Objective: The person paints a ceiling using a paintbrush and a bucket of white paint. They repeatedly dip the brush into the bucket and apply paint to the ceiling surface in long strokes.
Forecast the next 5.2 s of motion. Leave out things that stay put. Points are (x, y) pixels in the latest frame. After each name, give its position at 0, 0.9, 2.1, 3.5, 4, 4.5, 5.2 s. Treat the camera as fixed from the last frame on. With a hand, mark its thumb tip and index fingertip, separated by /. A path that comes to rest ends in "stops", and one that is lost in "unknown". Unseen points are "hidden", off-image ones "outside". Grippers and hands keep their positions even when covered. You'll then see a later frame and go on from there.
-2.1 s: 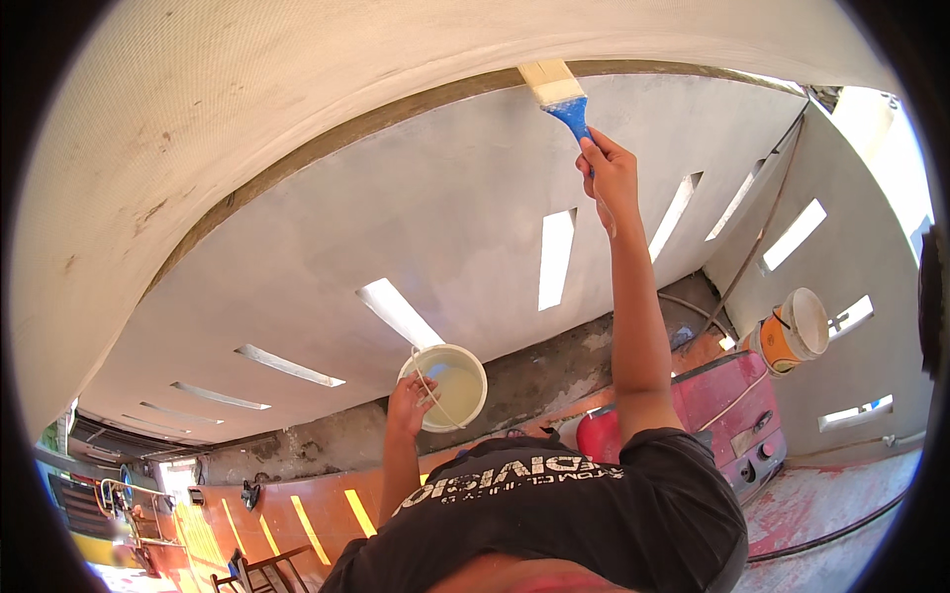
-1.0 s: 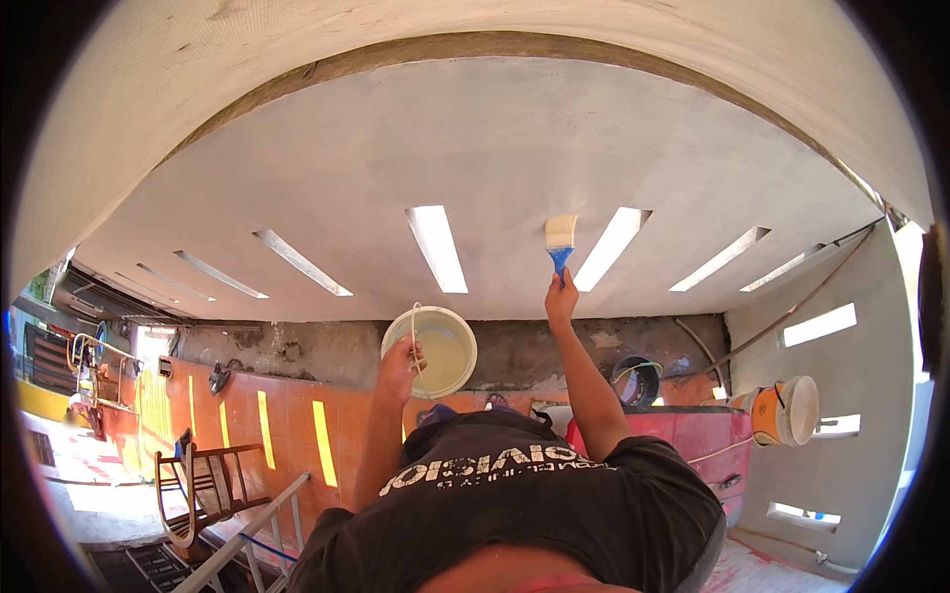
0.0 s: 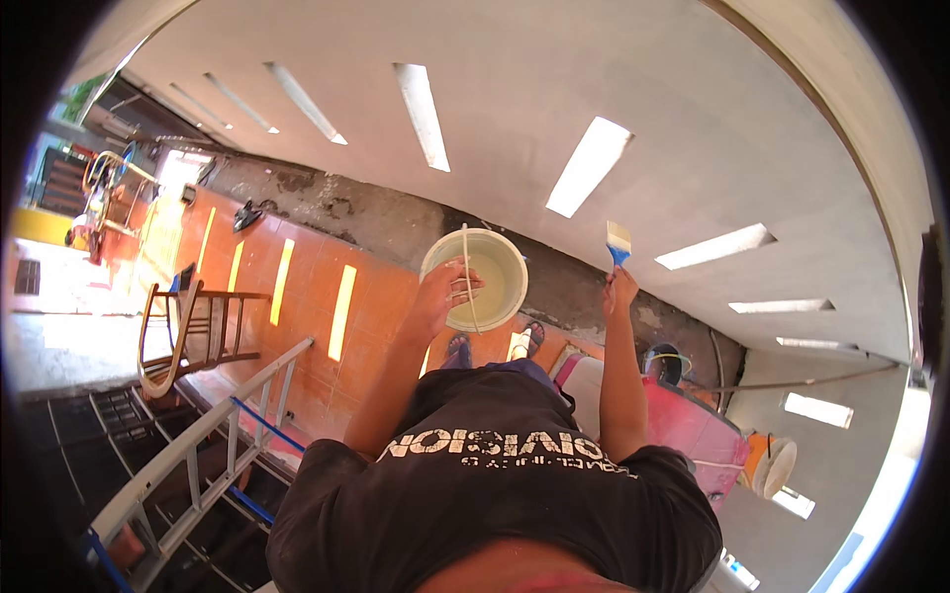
paintbrush with blue handle: (619, 251) (424, 223) (410, 233) (440, 248) (464, 253) (510, 244) (571, 265)
small white paint bucket: (473, 279) (413, 304) (403, 305) (428, 317) (442, 324) (497, 317) (550, 332)
left hand: (456, 266)/(466, 260) (420, 281)/(431, 284) (403, 292)/(413, 293) (422, 301)/(429, 306) (442, 304)/(449, 308) (486, 298)/(489, 301) (545, 313)/(546, 315)
right hand: (616, 267)/(610, 265) (451, 250)/(427, 262) outside outside (613, 353)/(597, 333) (569, 399)/(567, 399) (599, 349)/(589, 340)

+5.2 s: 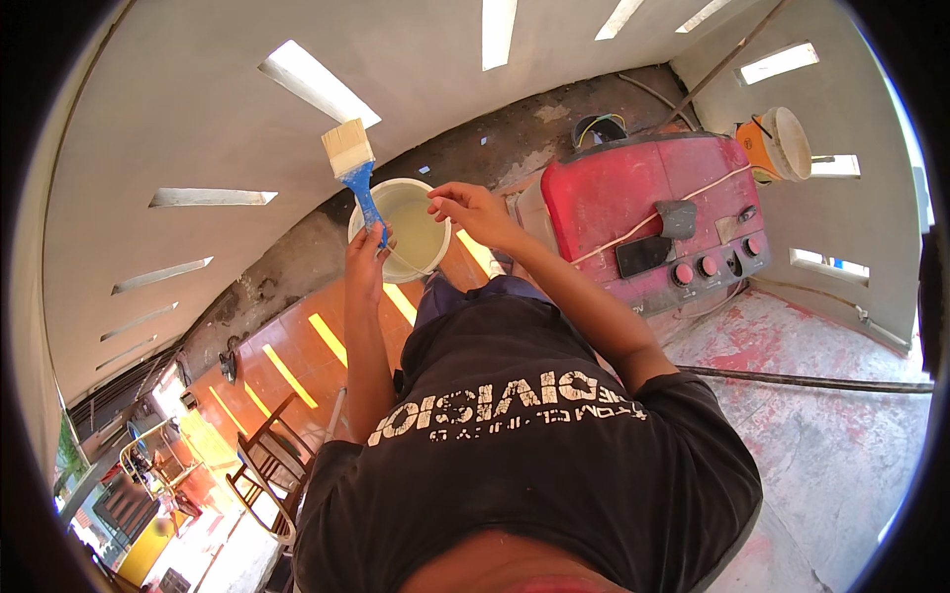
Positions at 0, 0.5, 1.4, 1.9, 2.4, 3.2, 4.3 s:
paintbrush with blue handle: (355, 170) (381, 156) (329, 196) (334, 207) (340, 217) (406, 208) outside
small white paint bucket: (399, 230) (379, 226) (292, 240) (283, 255) (287, 250) (336, 235) (379, 171)
left hand: (375, 224)/(385, 222) (383, 223)/(391, 215) (274, 216)/(284, 214) (266, 226)/(277, 218) (271, 228)/(282, 220) (316, 221)/(320, 205) (353, 179)/(357, 175)
right hand: (437, 203)/(430, 203) (377, 200)/(384, 209) (330, 200)/(337, 193) (335, 209)/(334, 207) (342, 217)/(348, 204) (435, 229)/(436, 229) (489, 27)/(489, 26)

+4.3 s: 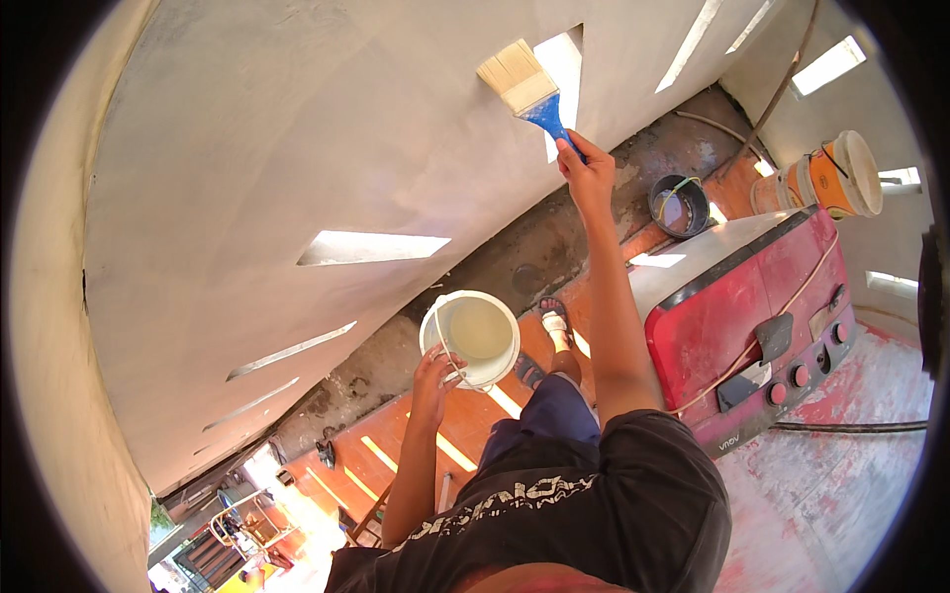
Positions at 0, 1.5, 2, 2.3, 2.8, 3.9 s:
paintbrush with blue handle: (539, 105) (514, 148) (520, 179) (510, 174) (496, 168) (540, 210)
right hand: (559, 147)/(557, 140) (532, 177)/(534, 178) (528, 199)/(530, 199) (520, 192)/(524, 194) (507, 195)/(505, 192) (545, 221)/(545, 225)

